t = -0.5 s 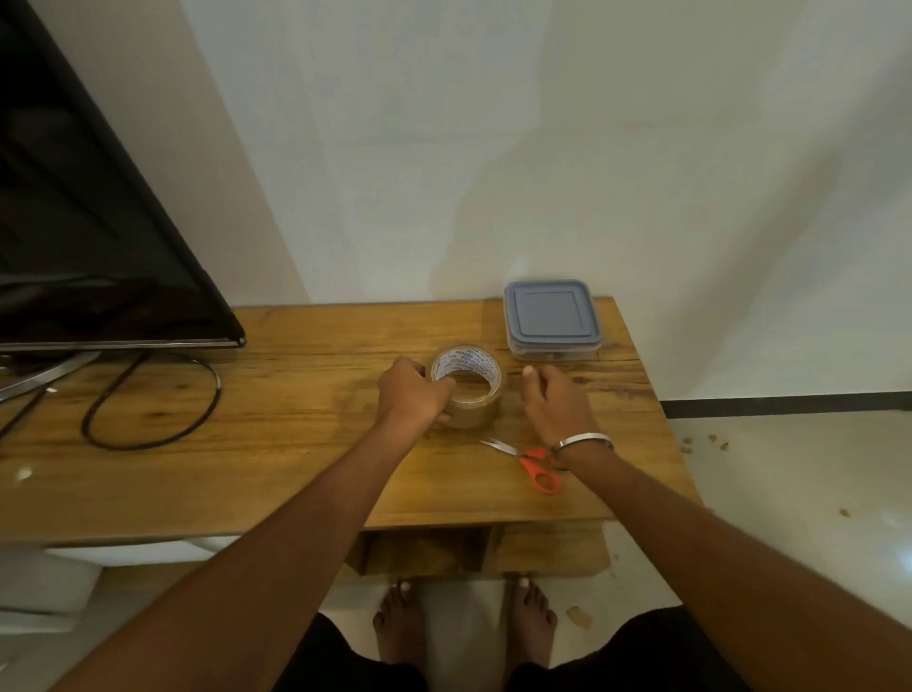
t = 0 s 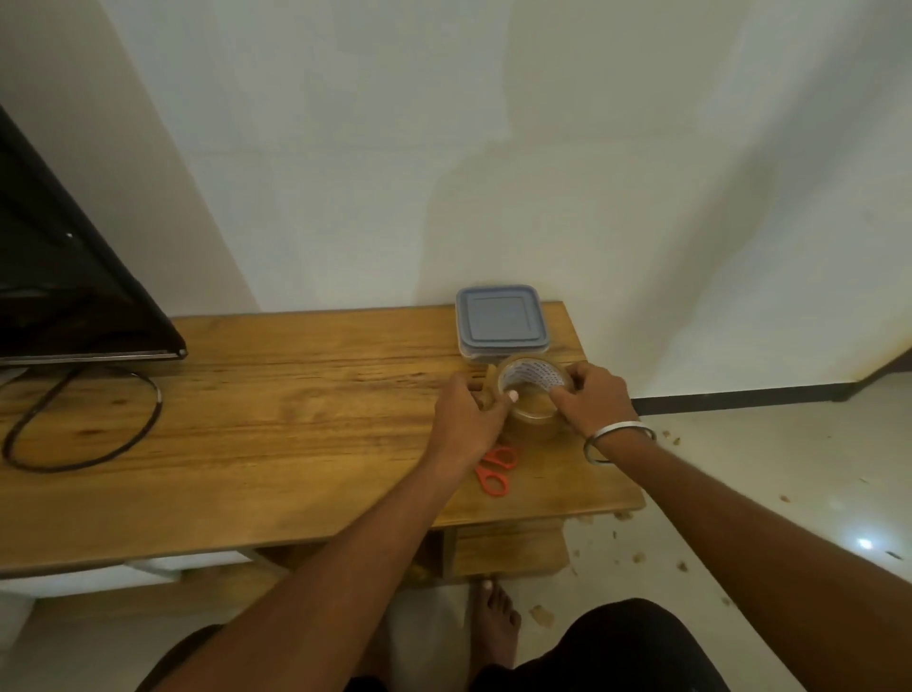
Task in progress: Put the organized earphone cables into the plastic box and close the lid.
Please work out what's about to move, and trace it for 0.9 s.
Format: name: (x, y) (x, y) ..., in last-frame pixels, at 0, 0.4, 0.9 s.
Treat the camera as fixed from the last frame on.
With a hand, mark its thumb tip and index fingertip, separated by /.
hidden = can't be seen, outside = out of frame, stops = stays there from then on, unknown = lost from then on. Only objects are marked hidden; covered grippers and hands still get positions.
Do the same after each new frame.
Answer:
brown packing tape roll: (532, 388) (546, 403) (535, 400)
orange-handled scissors: (490, 464) (481, 454) (454, 419)
left hand: (514, 388)/(485, 383) (511, 464)/(505, 443) (475, 453)/(498, 437)
right hand: (551, 384)/(555, 374) (569, 395)/(579, 385) (508, 402)/(532, 362)

